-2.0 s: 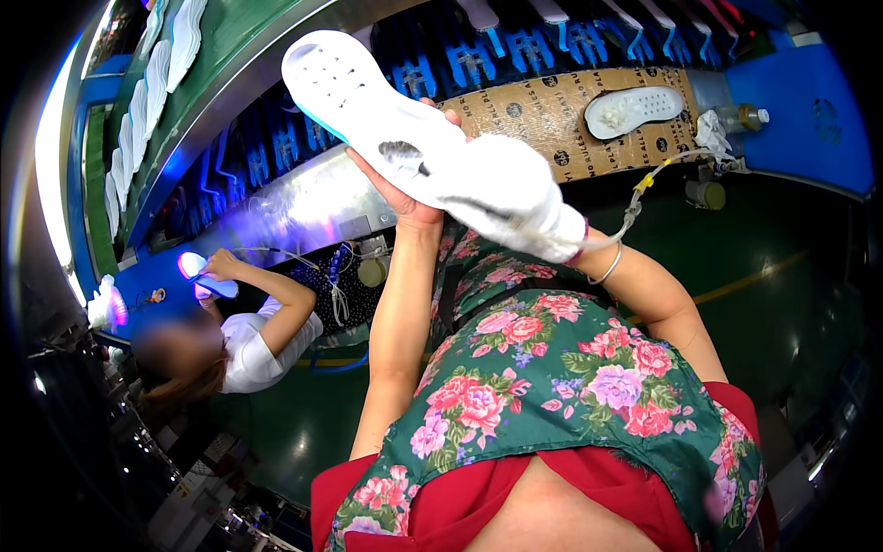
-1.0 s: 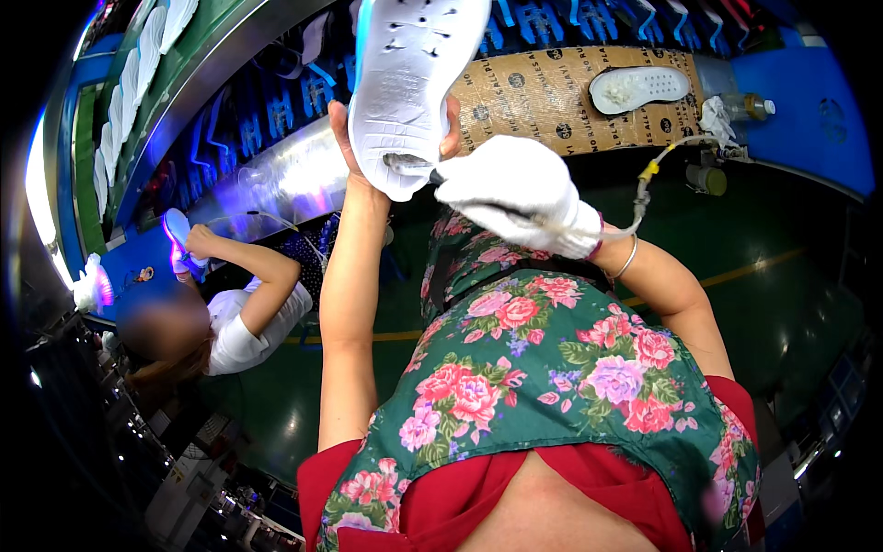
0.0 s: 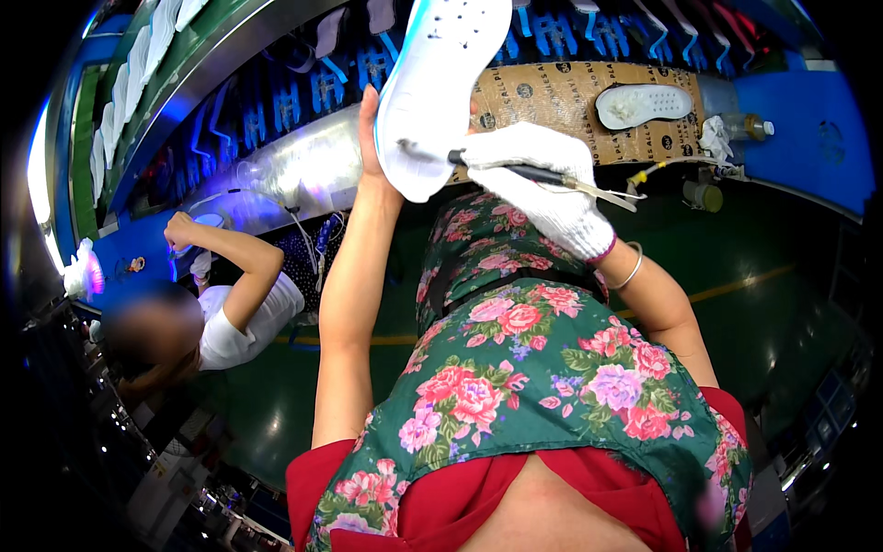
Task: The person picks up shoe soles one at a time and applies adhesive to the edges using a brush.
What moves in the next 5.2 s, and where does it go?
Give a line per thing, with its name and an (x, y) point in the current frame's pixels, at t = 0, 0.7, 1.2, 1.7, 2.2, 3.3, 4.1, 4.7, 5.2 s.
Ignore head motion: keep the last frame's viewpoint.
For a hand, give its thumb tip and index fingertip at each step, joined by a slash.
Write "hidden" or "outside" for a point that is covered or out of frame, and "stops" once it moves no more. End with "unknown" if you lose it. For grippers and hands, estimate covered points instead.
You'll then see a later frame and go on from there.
adhesive brush with black handle: (486, 163) (514, 159) outside outside (663, 48) (607, 83) (580, 92) (551, 67) (550, 66)
white shoe sole with blue stripe: (436, 86) (427, 99) (478, 125) (489, 122) (479, 109) (434, 93) (406, 114) (437, 129) (510, 190)
left hand: (359, 85)/(453, 66) (364, 131)/(432, 96) (426, 162)/(474, 130) (417, 153)/(494, 129) (394, 158)/(494, 117) (366, 171)/(450, 103) (348, 204)/(418, 125) (359, 173)/(465, 137) (443, 155)/(466, 124)
right hand: (483, 176)/(476, 158) (528, 167)/(518, 154) outside outside (687, 68)/(679, 51) (625, 93)/(623, 79) (600, 102)/(598, 87) (582, 75)/(565, 51) (574, 84)/(561, 49)

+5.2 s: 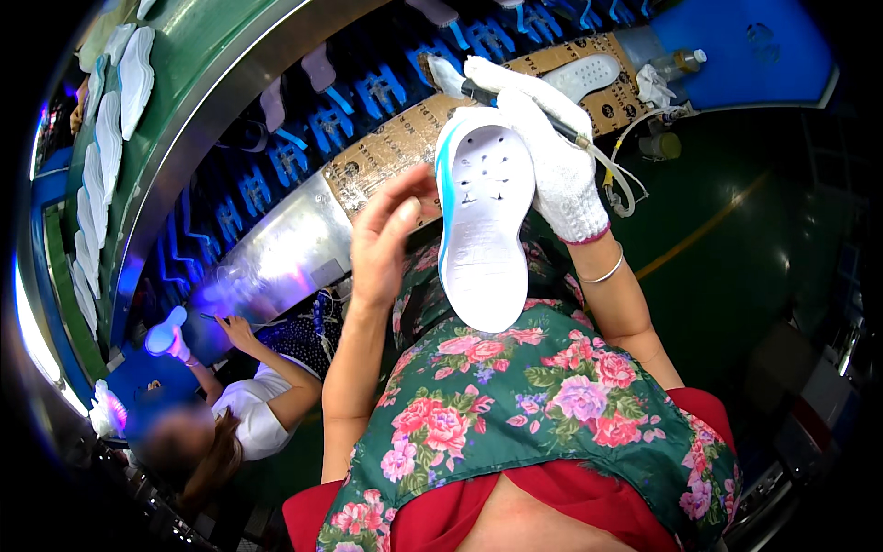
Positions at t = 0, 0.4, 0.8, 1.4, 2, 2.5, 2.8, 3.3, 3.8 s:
adhesive brush with black handle: (483, 94) (467, 96) (463, 108) (472, 137) (474, 132) (475, 127) (481, 125) (474, 118) (468, 99)
white shoe sole with blue stripe: (484, 218) (478, 220) (471, 226) (471, 247) (474, 246) (478, 243) (483, 238) (477, 234) (478, 230)
left hand: (414, 206)/(424, 169) (416, 178)/(414, 161) (406, 193)/(404, 183) (412, 208)/(408, 200) (413, 201)/(409, 191) (415, 196)/(414, 186) (416, 192)/(416, 182) (411, 185)/(408, 175) (453, 206)/(432, 189)
right hand: (509, 103)/(487, 73) (486, 108)/(468, 76) (465, 124)/(455, 85) (464, 158)/(456, 114) (457, 164)/(464, 110) (457, 158)/(463, 106) (464, 155)/(468, 105) (467, 148)/(468, 100) (504, 132)/(484, 82)

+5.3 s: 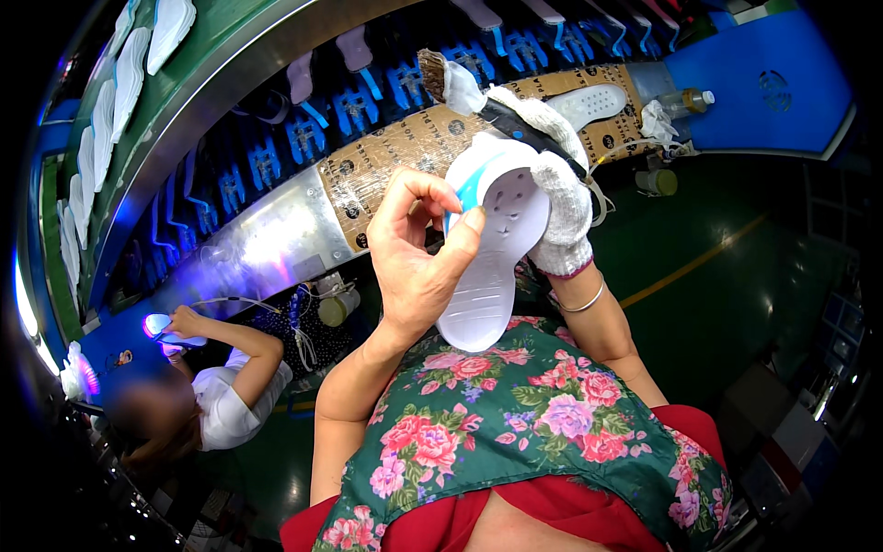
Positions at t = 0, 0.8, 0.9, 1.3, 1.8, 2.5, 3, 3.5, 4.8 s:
adhesive brush with black handle: (499, 116) (495, 118) (493, 118) (487, 119) (500, 119) (499, 121) (526, 108) (535, 160) (487, 124)
white shoe sole with blue stripe: (488, 241) (483, 244) (481, 243) (478, 243) (489, 245) (487, 254) (484, 226) outside outside
white shoe sole with blue stripe: (171, 28) (171, 28) (171, 28) (171, 28) (171, 28) (171, 28) (171, 28) (171, 28) (129, 221)
left hand: (480, 214)/(452, 207) (477, 217)/(445, 209) (474, 219)/(443, 211) (467, 226)/(439, 213) (482, 230)/(453, 215) (479, 238)/(446, 204) (457, 261)/(470, 224) outside (136, 283)/(122, 279)
right hand: (526, 165)/(507, 122) (513, 165)/(493, 130) (511, 163)/(493, 127) (515, 164)/(497, 120) (525, 160)/(502, 125) (538, 161)/(515, 112) (570, 119)/(536, 98) (558, 166)/(547, 150) (512, 132)/(503, 110)

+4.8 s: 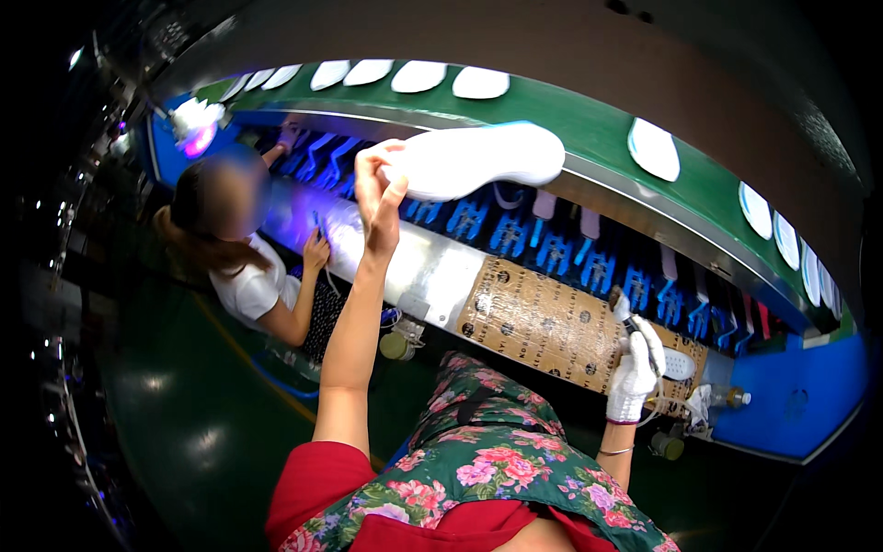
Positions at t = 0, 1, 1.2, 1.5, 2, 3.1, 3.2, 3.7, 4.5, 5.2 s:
adhesive brush with black handle: (629, 323) (551, 322) (569, 312) (570, 335) (562, 360) (541, 354) (519, 372) (536, 368) (569, 363) (549, 375)
white shoe sole with blue stripe: (469, 159) (519, 332) (538, 332) (557, 340) (545, 335) (518, 290) (514, 284) (534, 273) (584, 294) (594, 310)
left hand: (400, 176)/(391, 158) (471, 307)/(548, 325) (487, 304)/(565, 314) (525, 316)/(569, 319) (512, 313)/(556, 313) (466, 268)/(543, 291) (466, 265)/(541, 289) (483, 249)/(553, 288) (559, 253)/(607, 286) (591, 261)/(610, 292)
right hand: (638, 337)/(642, 323) (557, 341)/(561, 320) (564, 331)/(572, 308) (564, 347)/(566, 323) (553, 363)/(555, 342) (530, 367)/(528, 349) (519, 379)/(521, 361) (530, 377)/(527, 363) (567, 378)/(570, 364) (545, 391)/(544, 374)

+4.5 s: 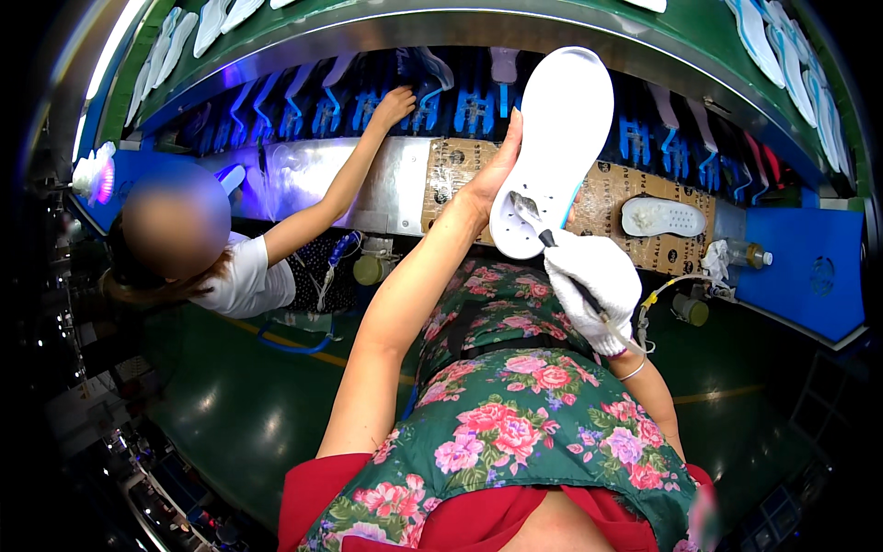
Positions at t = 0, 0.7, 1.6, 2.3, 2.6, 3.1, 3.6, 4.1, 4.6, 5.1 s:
adhesive brush with black handle: (555, 248) (532, 270) (549, 264) (564, 239) (568, 244) (580, 228) (570, 219) (555, 202) (564, 182) (510, 227)
white shoe sole with blue stripe: (552, 155) (570, 170) (552, 192) (526, 203) (517, 216) (533, 203) (520, 185) (524, 194) (518, 176) (493, 136)
left hand: (507, 110)/(582, 138) (552, 110)/(589, 144) (567, 147)/(562, 176) (527, 214)/(545, 218) (463, 189)/(527, 185) (478, 190)/(548, 192) (459, 178)/(533, 177) (483, 189)/(543, 188) (474, 172)/(532, 163) (441, 147)/(528, 139)
right hand: (557, 267)/(555, 252) (533, 290)/(526, 272) (539, 283)/(534, 266) (566, 249)/(566, 236) (566, 256)/(568, 237) (581, 239)/(587, 218) (570, 232)/(577, 207) (562, 214)/(567, 188) (551, 216)/(560, 188) (513, 233)/(518, 204)

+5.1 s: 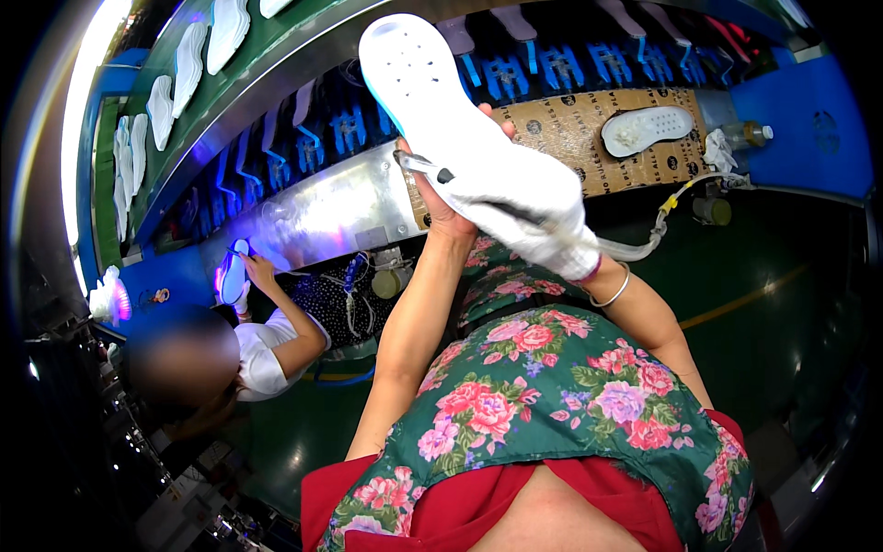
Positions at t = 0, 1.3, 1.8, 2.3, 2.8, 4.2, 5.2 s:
adhesive brush with black handle: (472, 190) (454, 259) (467, 254) (456, 249) (516, 125) (567, 215) (528, 201)
white shoe sole with blue stripe: (435, 113) (431, 114) (475, 124) (444, 117) (455, 144) (371, 136) hidden
left hand: (392, 143)/(470, 102) (344, 103)/(472, 98) (379, 101)/(481, 113) (370, 105)/(468, 102) (399, 139)/(477, 129) (302, 174)/(402, 116) outside
right hand: (480, 195)/(469, 166) (464, 269)/(446, 260) (478, 275)/(446, 269) (462, 256)/(451, 241) (514, 138)/(504, 118) (578, 223)/(580, 201) (539, 200)/(534, 189)

